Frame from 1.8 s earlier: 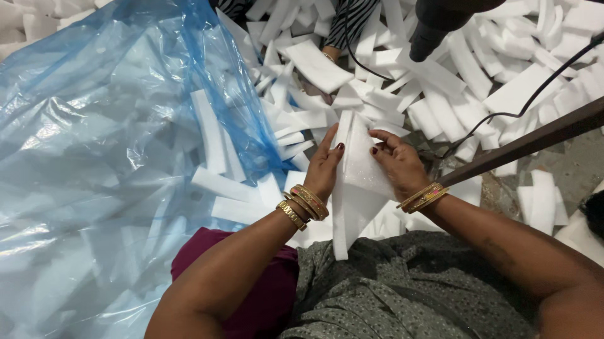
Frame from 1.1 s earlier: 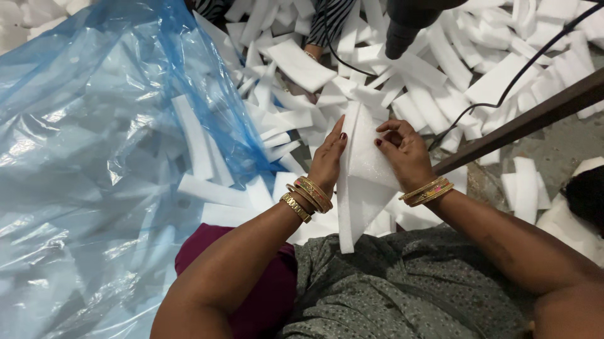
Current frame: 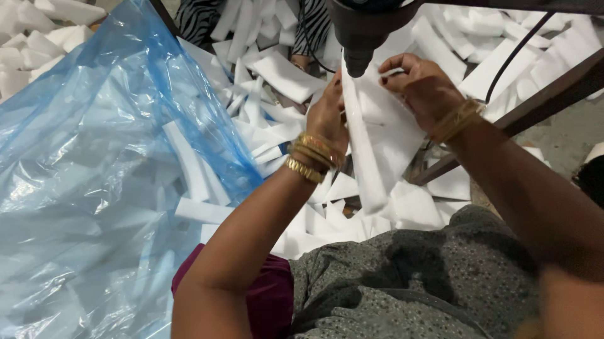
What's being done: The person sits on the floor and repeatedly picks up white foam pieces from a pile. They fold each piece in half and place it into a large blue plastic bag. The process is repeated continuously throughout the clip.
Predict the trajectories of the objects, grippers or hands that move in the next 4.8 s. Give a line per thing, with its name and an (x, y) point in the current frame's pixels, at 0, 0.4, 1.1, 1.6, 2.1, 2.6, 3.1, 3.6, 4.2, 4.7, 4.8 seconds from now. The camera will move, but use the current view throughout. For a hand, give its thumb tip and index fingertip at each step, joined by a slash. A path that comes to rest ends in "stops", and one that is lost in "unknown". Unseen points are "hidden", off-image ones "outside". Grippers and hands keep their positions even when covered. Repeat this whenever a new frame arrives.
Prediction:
white foam corner piece: (379, 132) (363, 175) (344, 189) (339, 176) (326, 194) (319, 168) (327, 183) (342, 195) (348, 156) (333, 104) (339, 110)
left hand: (342, 84)/(346, 67) (328, 145)/(328, 117) (319, 164)/(314, 127) (328, 182)/(315, 145) (312, 205)/(319, 174) (261, 173)/(268, 167) (309, 189)/(296, 154) (327, 190)/(321, 154) (333, 147)/(331, 114) (319, 96)/(314, 61) (323, 100)/(317, 67)
right hand: (384, 82)/(379, 72) (366, 137)/(358, 117) (348, 152)/(340, 132) (357, 140)/(349, 129) (367, 148)/(343, 124) (363, 133)/(355, 117) (348, 148)/(331, 133) (349, 149)/(333, 149) (368, 109)/(351, 107) (345, 75)/(338, 76) (364, 72)/(342, 73)

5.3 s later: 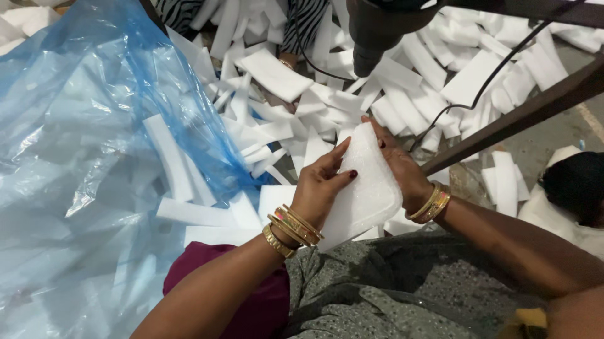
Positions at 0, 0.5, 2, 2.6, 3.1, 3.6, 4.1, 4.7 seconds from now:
white foam corner piece: (365, 186) (362, 192) (317, 178) (343, 184) (352, 184) (343, 121) (358, 141) (357, 195)
left hand: (355, 176)/(350, 138) (359, 187)/(349, 144) (288, 156)/(283, 133) (340, 195)/(319, 144) (348, 195)/(335, 139) (336, 121)/(334, 69) (353, 144)/(343, 89) (358, 204)/(343, 145)
right hand: (375, 145)/(365, 118) (374, 151)/(360, 126) (337, 200)/(327, 188) (360, 150)/(350, 129) (366, 144)/(351, 136) (361, 78)/(351, 72) (382, 102)/(356, 83) (366, 155)/(350, 132)

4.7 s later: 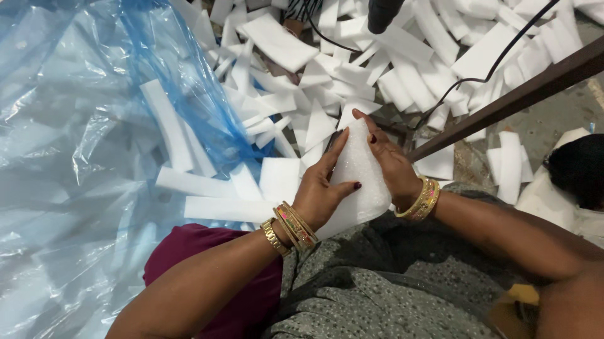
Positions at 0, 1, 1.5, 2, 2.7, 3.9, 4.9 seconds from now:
white foam corner piece: (359, 179) (314, 179) hidden hidden hidden hidden hidden
long white foam strip: (226, 209) (226, 209) (226, 209) (226, 209) (244, 202) (254, 156) (229, 151)
white foam triangle: (312, 175) (312, 175) (312, 175) (312, 175) (312, 175) (311, 167) (245, 198)
left hand: (359, 188)/(347, 127) (312, 182)/(313, 133) outside (180, 109)/(163, 85) (242, 197)/(244, 168) (260, 150)/(262, 137) (216, 91)/(210, 80)
right hand: (370, 138)/(354, 114) (345, 146)/(333, 124) (354, 188)/(343, 170) (360, 191)/(349, 177) (303, 170)/(311, 171) (340, 170)/(330, 151) (317, 124)/(295, 111)

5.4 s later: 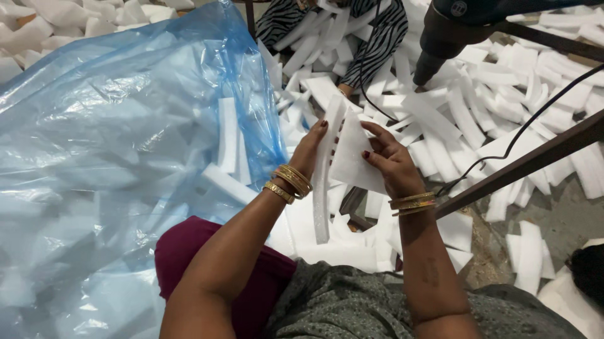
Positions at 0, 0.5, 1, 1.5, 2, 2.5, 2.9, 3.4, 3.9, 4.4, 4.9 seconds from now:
long white foam strip: (323, 169) (340, 178) (364, 179) (399, 144) (393, 175) (365, 190) (350, 181) (308, 158) (272, 118) (278, 118) (270, 131)
white foam triangle: (355, 158) (370, 151) (403, 149) (430, 115) (421, 141) (396, 162) (379, 158) (328, 159) (296, 144) (297, 166) (281, 159)
white foam triangle: (343, 165) (343, 165) (343, 165) (343, 165) (343, 165) (343, 165) (343, 165) (343, 165) (343, 165) (343, 165) (340, 149)
left hand: (323, 125)/(333, 119) (340, 136)/(349, 120) (364, 135)/(377, 129) (398, 93)/(413, 97) (391, 122)/(412, 127) (366, 148)/(374, 121) (357, 145)/(364, 115) (301, 125)/(317, 121) (278, 96)/(272, 78) (286, 106)/(286, 91) (289, 124)/(287, 110)
right hand: (363, 155)/(361, 124) (375, 158)/(375, 129) (395, 161)/(400, 136) (429, 113)/(425, 96) (433, 147)/(428, 122) (403, 163)/(401, 135) (389, 159)/(389, 129) (330, 181)/(327, 172) (360, 156)/(359, 145) (357, 194)/(356, 186) (332, 193)/(331, 184)

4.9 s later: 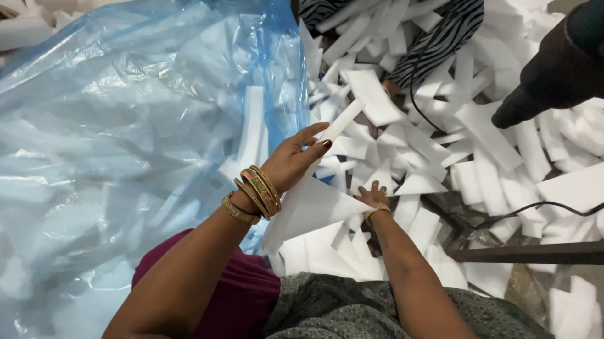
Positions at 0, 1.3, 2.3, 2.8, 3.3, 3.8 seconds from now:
long white foam strip: (307, 165) (340, 199) (374, 217) (401, 187) (439, 170) (409, 225)
white foam triangle: (316, 207) (358, 238) (391, 253) (420, 226) (462, 208) (434, 274)
white foam triangle: (380, 178) (381, 200) (418, 214) (443, 180) (490, 172) (468, 227)
left hand: (327, 145)/(326, 124) (346, 169)/(347, 137) (383, 184)/(391, 158) (408, 146)/(418, 142) (446, 118)/(457, 128) (419, 184)/(429, 158)
right hand: (357, 204)/(357, 193) (388, 200)/(391, 156) (428, 216)/(429, 181) (455, 178)/(450, 154) (501, 165)/(495, 134) (478, 220)/(469, 189)

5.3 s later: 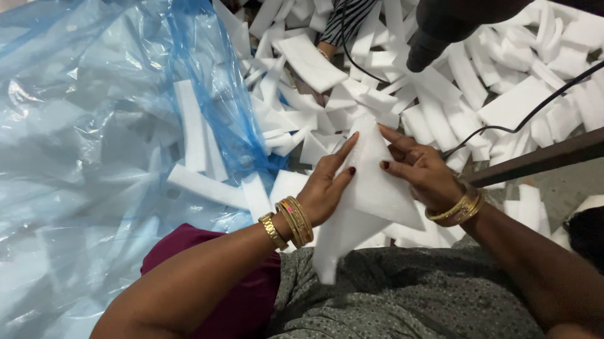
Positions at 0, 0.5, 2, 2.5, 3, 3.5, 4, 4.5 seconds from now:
long white foam strip: (340, 198) (342, 233) (402, 183) (405, 135) (419, 163) (419, 222) (389, 241) (376, 196)
white foam triangle: (357, 229) (328, 228) hidden hidden hidden hidden hidden hidden
white foam triangle: (382, 179) (342, 176) (380, 171) (382, 115) (393, 147) (393, 208) (363, 224) (350, 182)
left hand: (351, 172)/(356, 135) (352, 176)/(387, 179) (375, 166)/(382, 119) (377, 107)/(382, 57) (388, 142)/(391, 95) (390, 202)/(391, 154) (369, 222)/(383, 179) (349, 182)/(327, 122)
right hand: (386, 164)/(376, 129) (414, 181)/(384, 145) (410, 122)/(391, 120) (421, 60)/(398, 59) (420, 100)/(396, 92) (412, 161)/(394, 139) (402, 146)/(373, 135) (405, 162)/(378, 165)

